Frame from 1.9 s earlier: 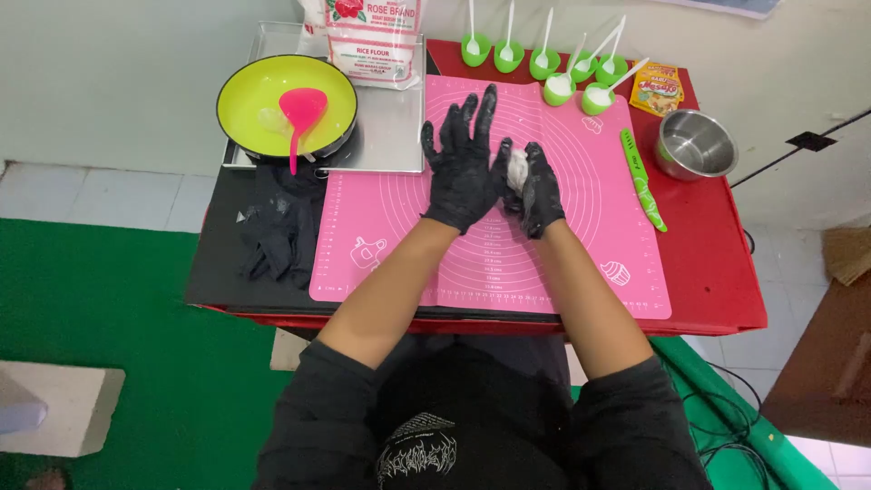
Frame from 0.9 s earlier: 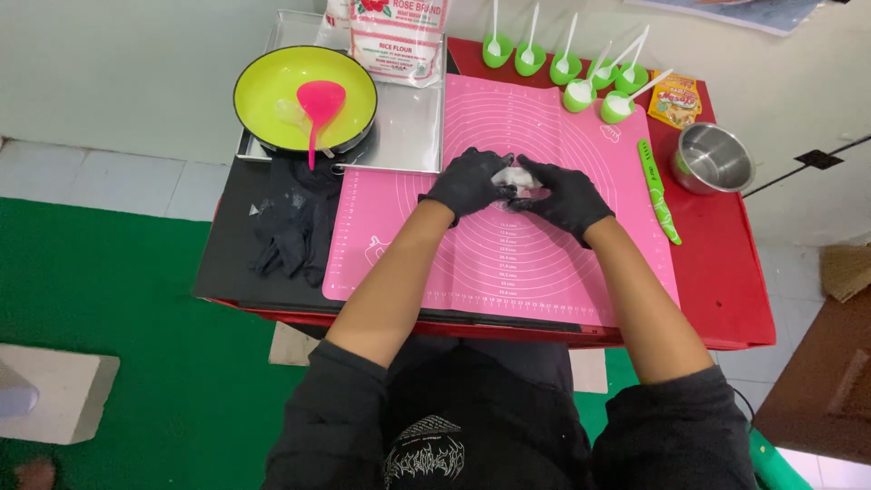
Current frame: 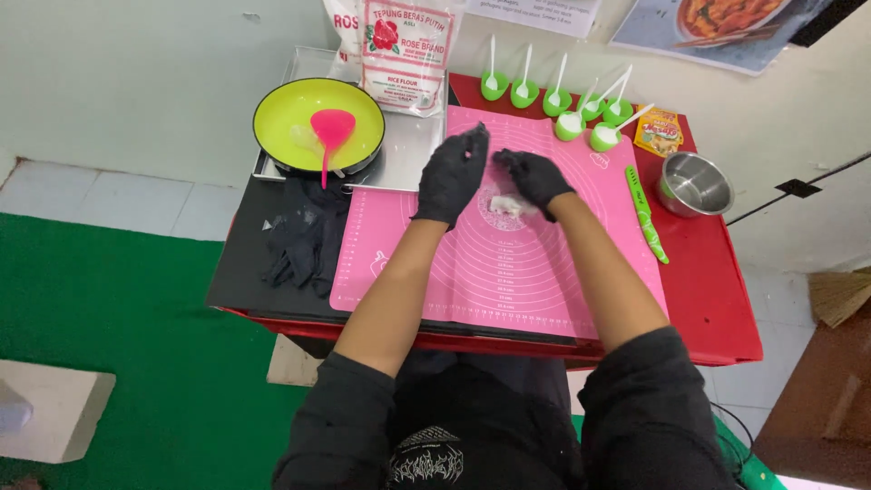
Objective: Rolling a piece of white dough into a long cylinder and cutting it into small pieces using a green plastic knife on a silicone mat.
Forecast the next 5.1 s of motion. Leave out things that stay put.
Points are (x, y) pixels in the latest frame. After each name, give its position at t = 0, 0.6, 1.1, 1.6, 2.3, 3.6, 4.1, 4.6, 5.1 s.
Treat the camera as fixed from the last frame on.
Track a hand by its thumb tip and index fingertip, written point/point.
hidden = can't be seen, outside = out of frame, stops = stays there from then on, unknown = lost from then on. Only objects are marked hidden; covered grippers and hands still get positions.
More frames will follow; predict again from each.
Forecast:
white dough: (506, 207) (500, 225) (497, 210) (494, 196) hidden hidden (539, 237) (499, 235) (503, 211)
left hand: (488, 133)/(483, 144) (461, 124)/(470, 111) (427, 131)/(441, 111) (437, 135)/(433, 116) (433, 137)/(430, 119) (433, 132)/(431, 113) (426, 129)/(422, 111) (420, 131)/(417, 118) (425, 123)/(421, 113)
right hand: (503, 167)/(499, 163) (488, 235)/(489, 188) (485, 189)/(492, 150) (485, 148)/(494, 119) (477, 192)/(484, 158) (462, 159)/(474, 133) (453, 221)/(457, 174) (500, 224)/(500, 180) (498, 159)/(506, 133)

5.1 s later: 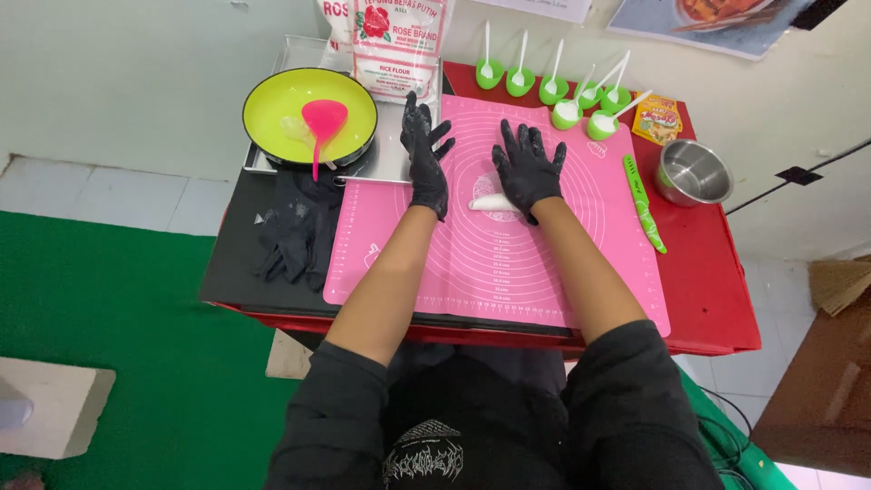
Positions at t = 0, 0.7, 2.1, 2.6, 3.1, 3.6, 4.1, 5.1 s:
white dough: (499, 203) (489, 212) (538, 215) (538, 217) (532, 207) (539, 212) (538, 204) (547, 217)
left hand: (418, 114)/(414, 103) (416, 119)/(414, 109) (410, 119)/(404, 103) (416, 122)/(410, 98) (444, 120)/(448, 99) (445, 121)/(450, 105) (458, 132)/(454, 109) (464, 131)/(460, 106)
right hand: (494, 150)/(502, 123) (489, 194)/(487, 159) (452, 191)/(466, 144) (453, 184)/(472, 146) (453, 175)/(464, 138) (455, 186)/(464, 157) (464, 164)/(474, 135) (463, 223)/(469, 189)

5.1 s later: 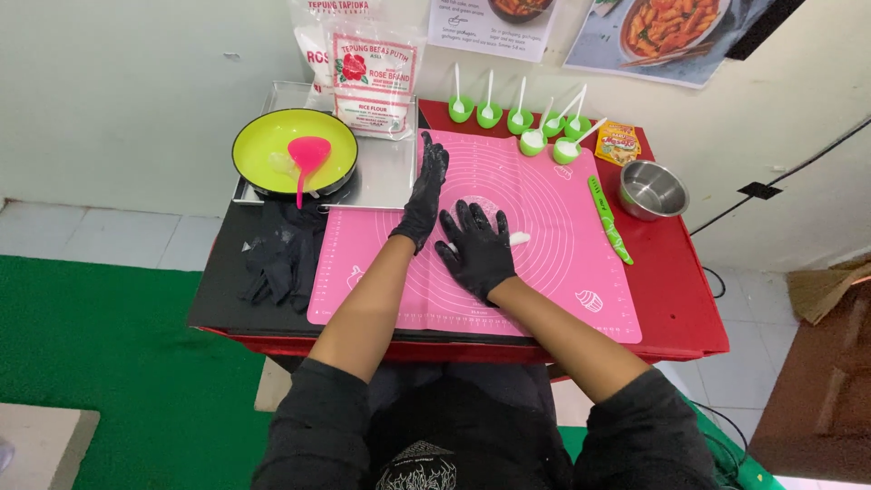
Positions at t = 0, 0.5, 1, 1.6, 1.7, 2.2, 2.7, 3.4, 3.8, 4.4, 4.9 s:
white dough: (516, 238) (510, 231) (511, 230) (515, 243) (513, 241) (464, 228) (469, 230) (476, 244) (480, 230) (478, 240) (495, 247)
left hand: (438, 163)/(433, 141) (444, 171)/(445, 150) (450, 178)/(450, 157) (435, 161)/(432, 143) (434, 162)/(438, 146) (435, 157)/(439, 134) (462, 196)/(461, 166) (445, 172)/(456, 150) (425, 151)/(448, 145) (428, 151)/(446, 141) (501, 234)/(496, 217)
right hand: (437, 247)/(442, 215) (433, 215)/(440, 187) (434, 208)/(445, 177) (440, 264)/(440, 223) (438, 259)/(439, 221) (457, 188)/(452, 171) (474, 211)/(468, 183) (486, 234)/(482, 196) (475, 191)/(487, 156) (485, 233)/(473, 204) (555, 209)/(552, 194)

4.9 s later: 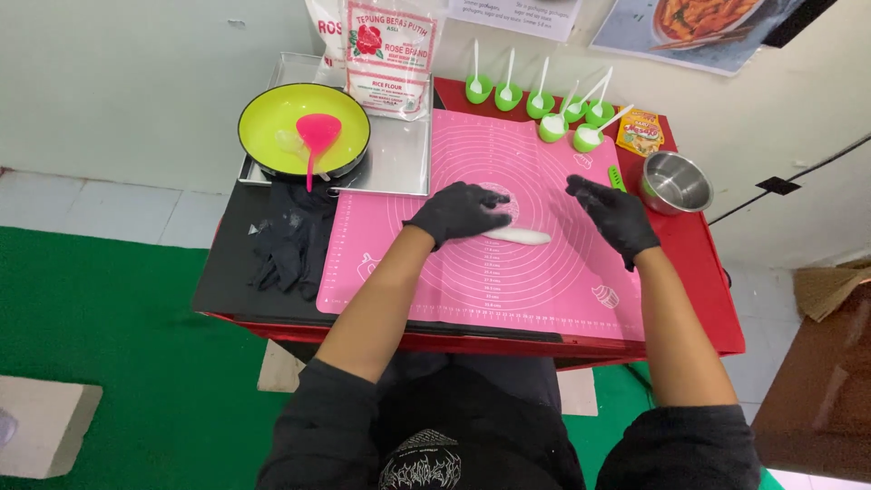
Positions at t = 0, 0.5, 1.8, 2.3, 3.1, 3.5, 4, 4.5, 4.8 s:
green-handled knife: (630, 222) (628, 216) (519, 218) (552, 224) (547, 227) (550, 218) (546, 227) (551, 214) (551, 207)
green knife sheath: (615, 178) (619, 189) (496, 186) (472, 161) (475, 212) (474, 206) (472, 214) (474, 202) (480, 205)
left hand: (514, 221)/(509, 203) (509, 205)/(501, 194) (520, 154)/(514, 173) (464, 122)/(492, 121) (480, 231)/(470, 216) (479, 222)/(473, 211) (474, 234)/(468, 217) (478, 214)/(471, 203) (488, 216)/(486, 206)
right hand: (572, 196)/(569, 180) (613, 222)/(632, 217) (521, 222)/(512, 225) (561, 238)/(553, 238) (529, 251)/(542, 229) (536, 240)/(543, 234) (534, 253)/(539, 223) (535, 239)/(542, 224) (535, 222)/(542, 214)

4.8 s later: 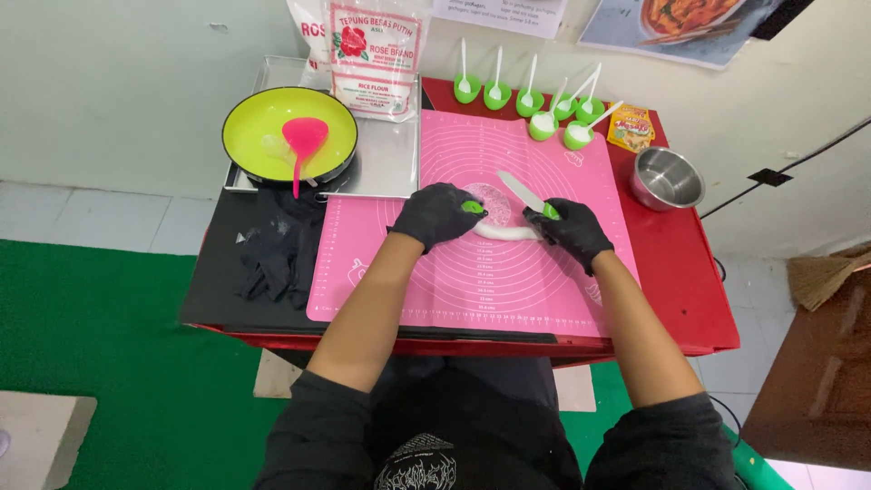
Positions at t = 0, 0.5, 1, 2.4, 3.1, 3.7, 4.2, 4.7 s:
green-handled knife: (543, 207) (554, 205) (554, 251) (538, 272) stops
green knife sheath: (471, 207) (465, 198) (459, 188) stops
left hand: (480, 217)/(478, 207) (479, 201)/(468, 197) (472, 193)/(462, 189) stops
right hand: (528, 222)/(535, 214) (531, 214)/(551, 199) (551, 264)/(562, 224) (538, 286)/(547, 262) (536, 288)/(544, 262) (531, 288)/(538, 260) (537, 283)/(542, 262) (535, 290)/(539, 266)

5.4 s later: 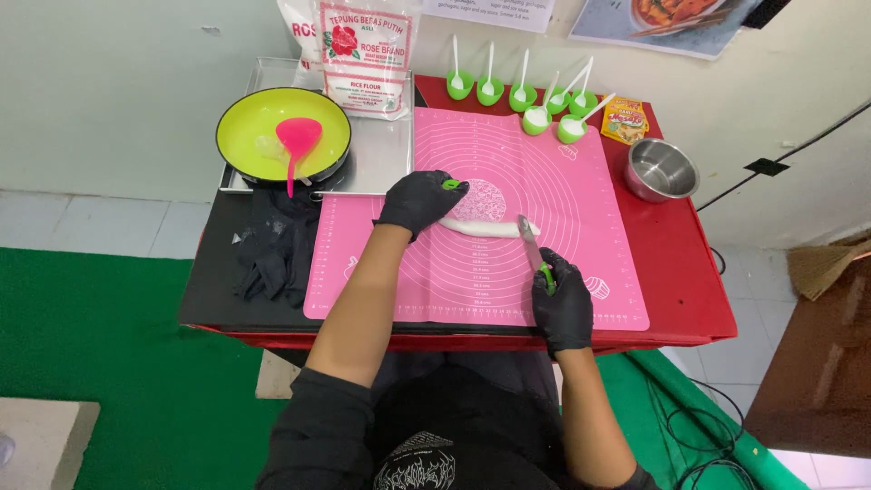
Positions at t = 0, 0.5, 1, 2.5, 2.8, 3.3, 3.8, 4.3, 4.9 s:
white dough: (489, 229) (489, 229) (509, 231) (533, 231) (533, 231) (487, 228) stops
green-handled knife: (539, 263) (540, 260) (534, 265) (530, 267) (528, 269) (524, 269) (514, 267) stops
green knife sheath: (450, 184) (451, 184) (498, 214) (513, 231) (512, 227) (448, 162) stops
left hand: (462, 187)/(452, 187) (464, 188)/(453, 186) (520, 217)/(521, 207) (523, 237)/(515, 233) (525, 231)/(522, 227) (469, 161)/(457, 153) stops
right hand: (542, 273)/(546, 252) (541, 277)/(547, 250) (538, 282)/(539, 253) (537, 292)/(533, 261) (536, 293)/(535, 262) (527, 287)/(532, 259) (513, 284)/(521, 258) stops

